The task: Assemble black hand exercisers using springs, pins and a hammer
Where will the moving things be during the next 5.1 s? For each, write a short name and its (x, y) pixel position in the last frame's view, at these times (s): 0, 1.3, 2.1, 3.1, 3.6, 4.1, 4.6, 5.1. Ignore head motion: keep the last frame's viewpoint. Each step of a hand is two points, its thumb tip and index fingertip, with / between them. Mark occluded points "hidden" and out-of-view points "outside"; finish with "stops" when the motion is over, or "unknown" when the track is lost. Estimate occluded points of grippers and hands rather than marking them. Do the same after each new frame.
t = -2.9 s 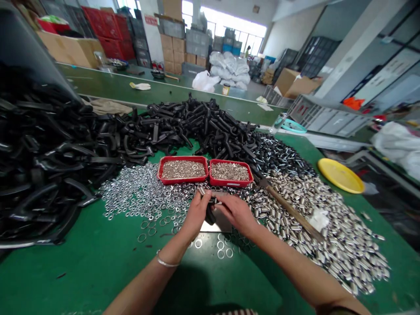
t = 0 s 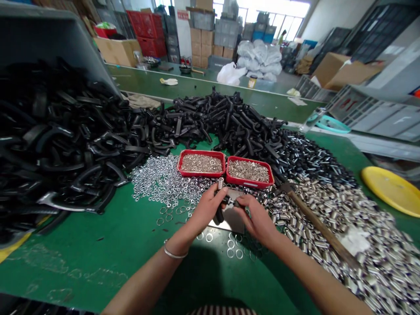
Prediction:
wooden-handled claw hammer: (316, 221) (316, 221) (316, 221) (315, 215) (315, 208) (284, 215) (281, 217) (273, 216)
black exerciser handle with spring: (219, 211) (226, 220) (229, 219) (220, 206) (220, 206) (222, 204) (223, 207) (223, 208)
small adjusting screw with black knob: (235, 201) (232, 224) (233, 223) (231, 213) (231, 213) (231, 213) hidden hidden
left hand: (230, 189)/(227, 195) (235, 206)/(234, 209) (236, 207)/(233, 212) (243, 166)/(237, 166) (229, 177)/(231, 177) (230, 193)/(224, 198) (235, 198)/(230, 198) (237, 215)/(227, 187)
right hand: (236, 209)/(236, 207) (242, 219)/(237, 233) (240, 214)/(234, 235) (304, 211)/(301, 204) (305, 206)/(307, 207) (270, 211)/(268, 209) (265, 212)/(263, 211) (257, 212)/(254, 209)

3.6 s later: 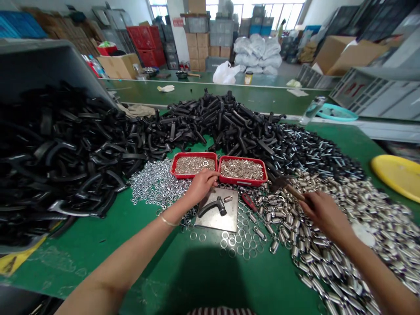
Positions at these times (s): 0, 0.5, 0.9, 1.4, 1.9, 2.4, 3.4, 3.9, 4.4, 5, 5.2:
wooden-handled claw hammer: (308, 203) (265, 211) (263, 214) (253, 212) (256, 221) stops
black exerciser handle with spring: (213, 206) (215, 203) (217, 206) (216, 208) (224, 199) (227, 211) (225, 220) (232, 232) (226, 233) (215, 221) (211, 215)
black hooked exerciser handle: hidden hidden hidden hidden hidden (184, 144) (205, 221) (214, 225) (217, 219) (211, 211) (213, 203)
left hand: (218, 176)/(221, 176) (220, 192)/(215, 198) (226, 196)/(222, 197) (228, 214)/(217, 186) (232, 208)/(218, 184) (184, 146)/(189, 145) (212, 195)/(214, 201) (225, 200)/(226, 205) (227, 213)/(226, 210) (228, 206)/(221, 197) (227, 177)/(222, 177)
right hand: (299, 201)/(302, 202) (256, 208)/(256, 207) (254, 209)/(254, 208) (246, 209)/(244, 207) unknown

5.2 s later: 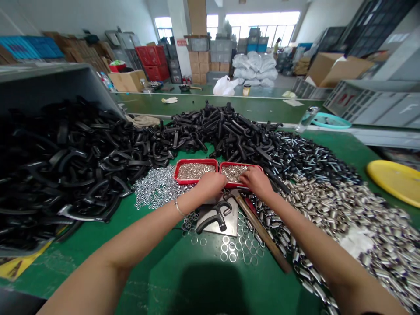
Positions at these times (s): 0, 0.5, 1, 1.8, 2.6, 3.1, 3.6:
wooden-handled claw hammer: (256, 225) (256, 225) (256, 225) (256, 225) (258, 224) (276, 241) (280, 256)
black exerciser handle with spring: (212, 219) (212, 219) (212, 219) (213, 218) (214, 220) (215, 219) (211, 209)
black hooked exerciser handle: (214, 207) (214, 207) (214, 207) (221, 206) (219, 206) (218, 208) (224, 216)
left hand: (227, 182)/(222, 182) (230, 172)/(229, 173) (231, 175)/(230, 174) (219, 206)/(215, 208) (214, 225)/(222, 212) (215, 218)/(220, 202) (215, 215)/(216, 199)
right hand: (241, 177)/(242, 178) (237, 174)/(236, 175) (238, 196)/(239, 197) (231, 209)/(232, 211) (245, 205)/(244, 200) (260, 223)/(260, 223) (244, 208)/(252, 211)

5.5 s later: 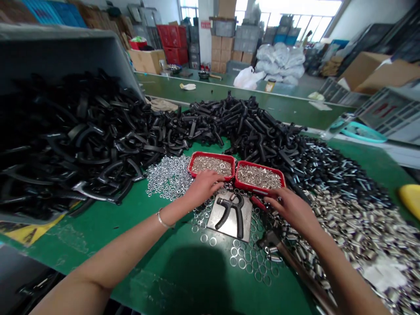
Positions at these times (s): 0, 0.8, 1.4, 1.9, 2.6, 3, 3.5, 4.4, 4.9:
wooden-handled claw hammer: (295, 265) (295, 265) (295, 265) (295, 265) (295, 265) (295, 265) (305, 260) (277, 240) (269, 226)
left hand: (222, 184)/(225, 179) (206, 162)/(206, 163) (233, 202)/(230, 203) (232, 205)/(232, 205) (215, 184)/(219, 184) (208, 166)/(210, 167) (207, 162)/(207, 162) (238, 198)/(236, 199) (221, 193)/(224, 192)
right hand: (266, 198)/(268, 196) (221, 168)/(220, 169) (238, 204)/(237, 207) (237, 206)/(235, 208) (239, 207)/(237, 208) (264, 222)/(261, 217) (288, 250)/(289, 248) (264, 214)/(262, 226) (252, 213)/(254, 221)

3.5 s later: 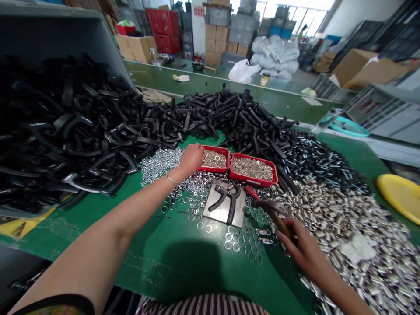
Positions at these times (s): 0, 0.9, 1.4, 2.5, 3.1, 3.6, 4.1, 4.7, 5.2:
wooden-handled claw hammer: (292, 240) (268, 224) (260, 212) (272, 228) (275, 209) (264, 202) (261, 205) (265, 232) (255, 231)
black exerciser handle with spring: (220, 199) (220, 200) (219, 201) (220, 201) (221, 200) (221, 199) (220, 198) (115, 216) (118, 216)
black hooked exerciser handle: (233, 203) (232, 206) (233, 208) (233, 208) (233, 208) (233, 208) (234, 206) (135, 213) (134, 216)
left hand: (202, 155)/(202, 155) (232, 188)/(231, 190) (216, 184)/(219, 183) (237, 186)/(237, 187) (233, 197)/(231, 189) (230, 199)/(228, 191) (226, 204)/(223, 200) (121, 215)/(121, 210) (163, 195)/(165, 197)
right hand: (277, 233)/(278, 231) (256, 201)/(254, 213) (245, 201)/(247, 208) (262, 207)/(259, 215) (265, 195)/(262, 205) (252, 192)/(254, 202) (249, 195)/(249, 201) (253, 230)/(251, 222) (280, 225)/(273, 220)

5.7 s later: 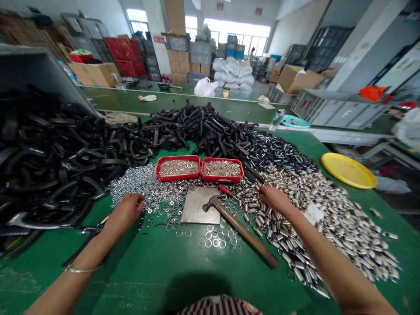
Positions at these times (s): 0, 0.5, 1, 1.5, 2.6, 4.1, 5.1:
small silver nut: (142, 201) (203, 187) (201, 186) (199, 185) (202, 188) hidden hidden
silver coil spring: (261, 189) (258, 193) (209, 181) (202, 184) (204, 187) (215, 182) (214, 190)
black curved exerciser handle: hidden hidden hidden hidden hidden (112, 146) (193, 192)
left hand: (147, 202)/(148, 200) (204, 188)/(205, 187) (200, 187)/(201, 185) (197, 183)/(198, 184) (200, 190)/(200, 192) (120, 152)/(120, 150) (194, 198)/(195, 185)
right hand: (262, 195)/(260, 195) (258, 193)/(258, 196) (213, 178)/(210, 179) (204, 185)/(204, 182) (207, 187)/(205, 185) (214, 183)/(214, 182) (214, 188)/(214, 186)

